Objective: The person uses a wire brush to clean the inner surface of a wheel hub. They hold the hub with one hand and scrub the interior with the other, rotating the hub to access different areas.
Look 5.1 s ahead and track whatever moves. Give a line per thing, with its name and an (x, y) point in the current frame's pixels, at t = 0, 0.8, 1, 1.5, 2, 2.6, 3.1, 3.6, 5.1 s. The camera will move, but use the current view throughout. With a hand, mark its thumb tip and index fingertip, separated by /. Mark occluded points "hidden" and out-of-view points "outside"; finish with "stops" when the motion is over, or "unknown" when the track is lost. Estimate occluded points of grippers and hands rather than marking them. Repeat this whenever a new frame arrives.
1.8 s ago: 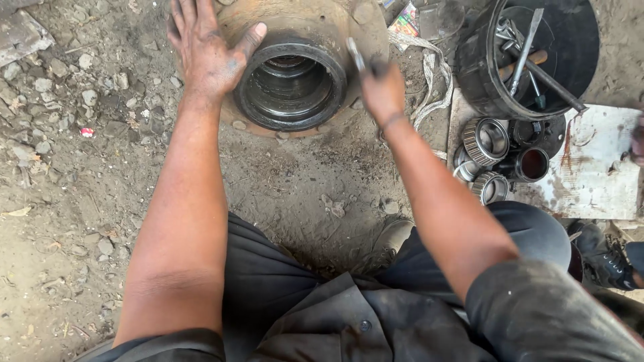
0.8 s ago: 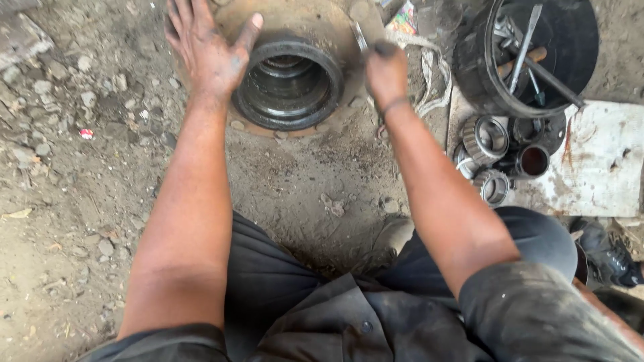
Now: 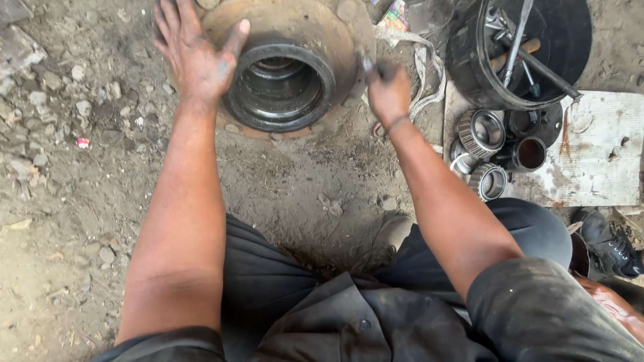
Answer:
thin metal scraping tool: (367, 64) (344, 35) (360, 76) (355, 51) (348, 33) (332, 7) (343, 23) (335, 25) (318, 20)
left hand: (244, 30)/outside (246, 33)/outside (253, 38)/outside (259, 43)/outside (255, 42)/outside (253, 37)/outside (257, 39)/outside stops
right hand: (371, 75)/(371, 81) (353, 50)/(353, 55) (362, 73)/(359, 79) (361, 59)/(361, 61) (353, 43)/(353, 47) (335, 18)/(336, 10) (342, 23)/(346, 18) (331, 21)/(344, 26) (326, 23)/(327, 17)

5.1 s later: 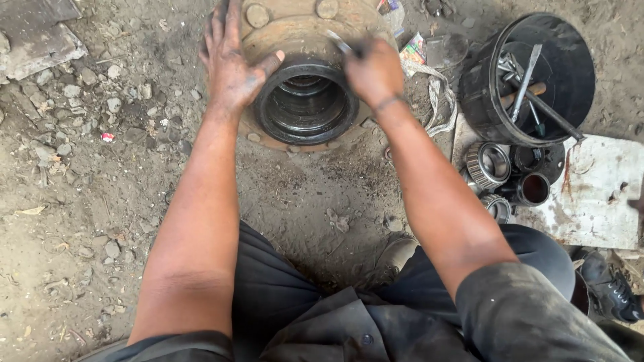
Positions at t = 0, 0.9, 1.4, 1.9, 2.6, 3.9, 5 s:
rusty round wheel hub: (306, 70) (309, 72) (323, 76) (320, 76) (321, 77) (322, 76) (317, 78)
thin metal scraping tool: (342, 45) (343, 48) (382, 65) (359, 65) (368, 58) (360, 52) (366, 74)
left hand: (283, 59)/outside (284, 58)/(242, 0) (297, 68)/(273, 8) (289, 61)/(260, 6) (296, 66)/(262, 6) (299, 61)/(271, 4) (281, 61)/(245, 1)
right hand: (349, 49)/(351, 44) (343, 50)/(352, 53) (381, 66)/(387, 68) (370, 60)/(374, 63) (365, 49)/(370, 49) (353, 48)/(362, 46) (372, 82)/(376, 83)

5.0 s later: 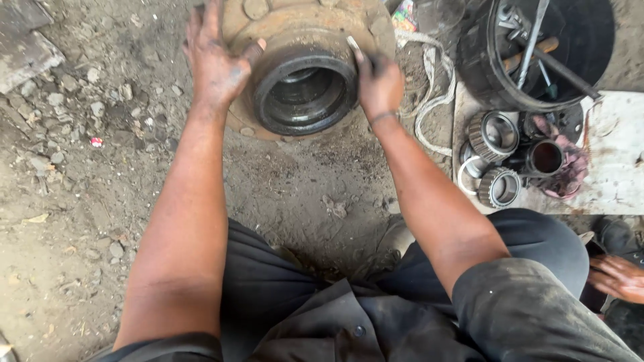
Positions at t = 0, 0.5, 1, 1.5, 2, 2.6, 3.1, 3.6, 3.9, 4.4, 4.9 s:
rusty round wheel hub: (302, 60) (297, 60) (302, 57) (305, 57) (304, 59) (303, 61) (300, 56) (300, 60) (298, 60) (293, 60) (286, 62)
thin metal scraping tool: (356, 50) (353, 77) (352, 68) (357, 77) (358, 79) (358, 89) (353, 107) (356, 89) (356, 99) (350, 79) (314, 65)
left hand: (263, 45)/outside (248, 28)/outside (264, 30)/outside (269, 31)/outside (263, 38)/outside (260, 37)/outside (259, 40)/outside (253, 37)/outside (253, 42)/outside (246, 46)/outside (239, 34)/outside
right hand: (363, 58)/(368, 59) (356, 83)/(363, 94) (352, 66)/(357, 74) (356, 75)/(360, 87) (359, 90)/(360, 95) (366, 100)/(363, 93) (360, 112)/(355, 102) (355, 97)/(356, 97) (357, 100)/(356, 100) (355, 86)/(354, 70) (330, 76)/(328, 73)

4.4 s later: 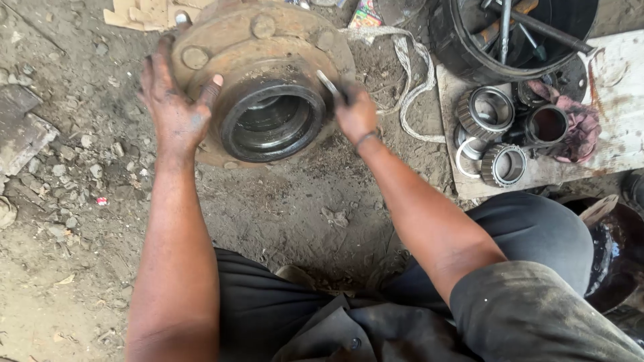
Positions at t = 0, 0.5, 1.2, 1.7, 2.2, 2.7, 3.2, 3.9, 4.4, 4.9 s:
rusty round wheel hub: (268, 82) (259, 87) (260, 94) (255, 94) (271, 86) (277, 84) (273, 85) stops
thin metal scraping tool: (330, 86) (289, 83) (280, 87) (284, 85) (310, 87) (320, 89) (329, 85) (280, 93) (285, 94) (301, 88)
left hand: (220, 80)/(170, 39) (209, 73)/(173, 31) (229, 84)/(185, 49) (226, 79)/(180, 48) (242, 78)/(206, 52) (245, 71)/(211, 40) (242, 70)/(209, 48) (239, 56)/(199, 36) (242, 55)/(201, 41) (249, 61)/(212, 52)
right hand: (336, 92)/(333, 77) (308, 90)/(306, 87) (295, 82)/(294, 80) (290, 83)/(282, 77) (315, 88)/(317, 82) (323, 90)/(322, 79) (333, 88)/(328, 75) (297, 96)/(291, 89) (290, 93)/(284, 86) (306, 88)/(303, 83)

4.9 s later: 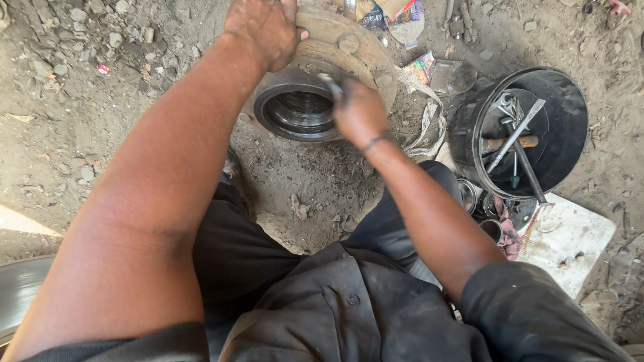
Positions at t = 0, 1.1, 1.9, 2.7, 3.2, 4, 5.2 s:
thin metal scraping tool: (332, 86) (362, 86) (344, 100) (351, 109) (350, 84) (326, 73) (366, 69)
left hand: (306, 38)/(281, 8) (314, 34)/(295, 16) (303, 31)/(276, 4) (296, 28)/(269, 1) (298, 29)/outside (306, 36)/outside (303, 36)/outside
right hand: (336, 89)/(337, 83) (361, 92)/(363, 83) (344, 103)/(346, 97) (354, 115)/(358, 115) (356, 91)/(358, 83) (334, 82)/(331, 71) (375, 78)/(378, 73)

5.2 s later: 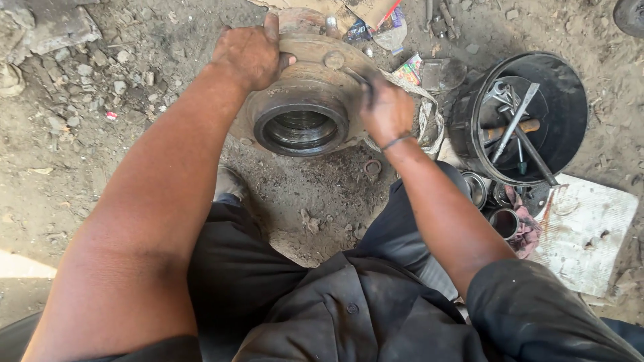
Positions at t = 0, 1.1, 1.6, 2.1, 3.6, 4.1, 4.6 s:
thin metal scraping tool: (358, 78) (353, 98) (377, 97) (371, 85) (360, 80) (368, 95) (375, 91)
left hand: (293, 57)/(267, 14) (283, 56)/(257, 21) (277, 58)/(251, 24) (272, 58)/(247, 23) (282, 56)/(258, 21) (284, 57)/(264, 21) (280, 56)/(256, 22)
right hand: (368, 86)/(370, 81) (356, 101)/(358, 98) (385, 102)/(386, 98) (382, 91)/(379, 90) (378, 71)/(382, 75) (375, 104)/(375, 90) (383, 97)/(382, 93)

